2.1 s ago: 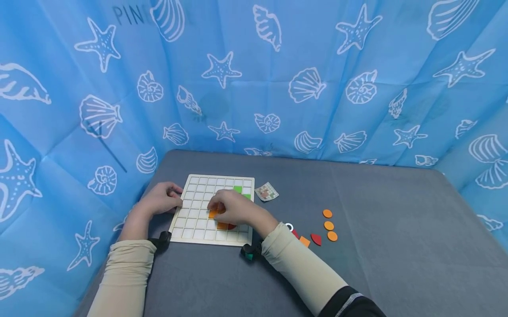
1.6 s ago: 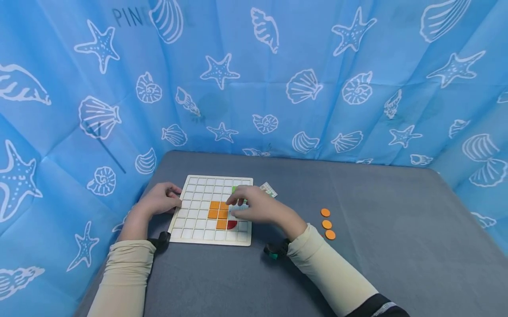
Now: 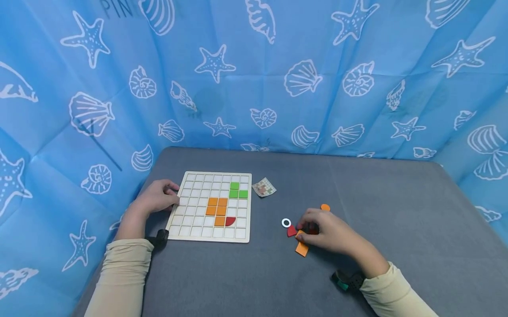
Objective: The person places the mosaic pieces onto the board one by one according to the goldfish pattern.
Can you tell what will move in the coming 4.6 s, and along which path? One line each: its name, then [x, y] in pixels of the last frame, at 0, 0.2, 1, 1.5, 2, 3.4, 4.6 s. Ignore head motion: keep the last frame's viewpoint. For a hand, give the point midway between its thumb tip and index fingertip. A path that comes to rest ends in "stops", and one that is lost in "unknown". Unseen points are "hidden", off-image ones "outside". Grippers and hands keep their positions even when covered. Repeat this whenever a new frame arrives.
orange square tile: [300, 236] [301, 235] [303, 232] [302, 231] [302, 227] [209, 218] [209, 221]
right hand: [303, 236] [303, 234] [305, 235] [307, 234] [306, 230] [213, 221] [213, 224]

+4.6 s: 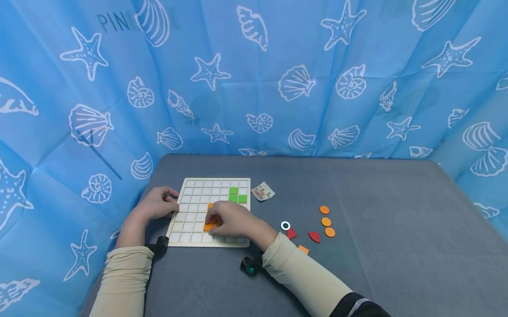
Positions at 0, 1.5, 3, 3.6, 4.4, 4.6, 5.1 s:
red quarter-circle tile: [314, 237] hidden [314, 236] [314, 237] [314, 236] [314, 236] [307, 228]
right hand: [212, 230] [244, 211] [318, 240] [318, 239] [318, 239] [319, 238] [311, 232]

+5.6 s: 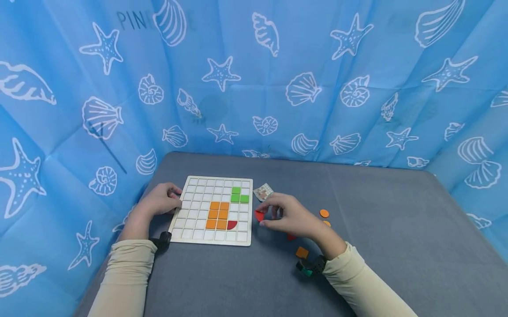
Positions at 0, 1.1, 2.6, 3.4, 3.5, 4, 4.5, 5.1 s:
red quarter-circle tile: [260, 216] [202, 221] stops
right hand: [263, 219] [206, 223] [216, 223] [286, 223] [287, 224] [287, 227] [288, 227] [284, 226]

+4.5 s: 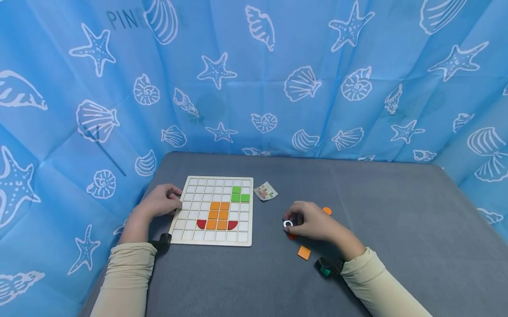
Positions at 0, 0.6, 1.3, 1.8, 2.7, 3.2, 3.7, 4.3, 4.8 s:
black and white eye disc: [288, 225] [283, 224] [233, 215] [206, 214] stops
right hand: [289, 226] [285, 225] [235, 217] [207, 216] [205, 215] [204, 215] [209, 215] [265, 211] [305, 234]

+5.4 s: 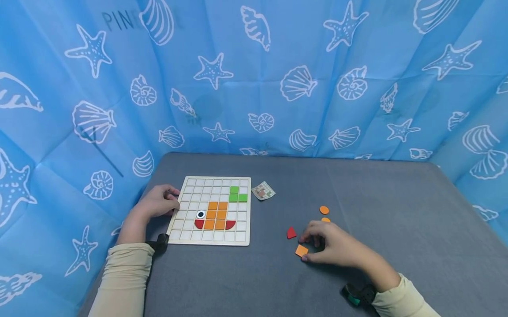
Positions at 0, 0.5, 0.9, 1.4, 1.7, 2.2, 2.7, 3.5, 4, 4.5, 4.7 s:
orange square tile: [302, 251] [301, 249] [300, 251] [294, 248] [275, 244] [236, 226] [207, 204] stops
right hand: [305, 252] [306, 253] [306, 254] [298, 252] [279, 246] [241, 228] [211, 208] [208, 207] [212, 204] [257, 201] [276, 206]

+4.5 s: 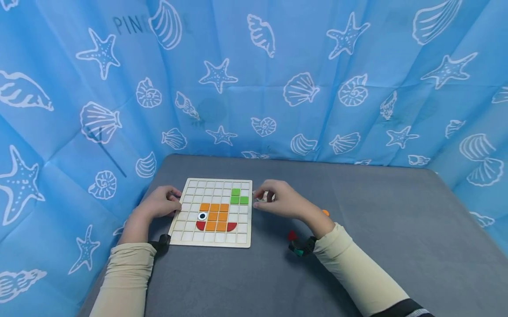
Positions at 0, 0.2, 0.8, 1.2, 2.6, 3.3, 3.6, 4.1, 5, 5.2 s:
red quarter-circle tile: [292, 236] [292, 236] [292, 236] [292, 237] [290, 238] [277, 228] [260, 219] [231, 204] [207, 198] [206, 198]
right hand: [259, 203] [277, 208] [297, 233] [296, 238] [296, 238] [282, 229] [265, 220] [236, 206] [212, 200] [210, 201]

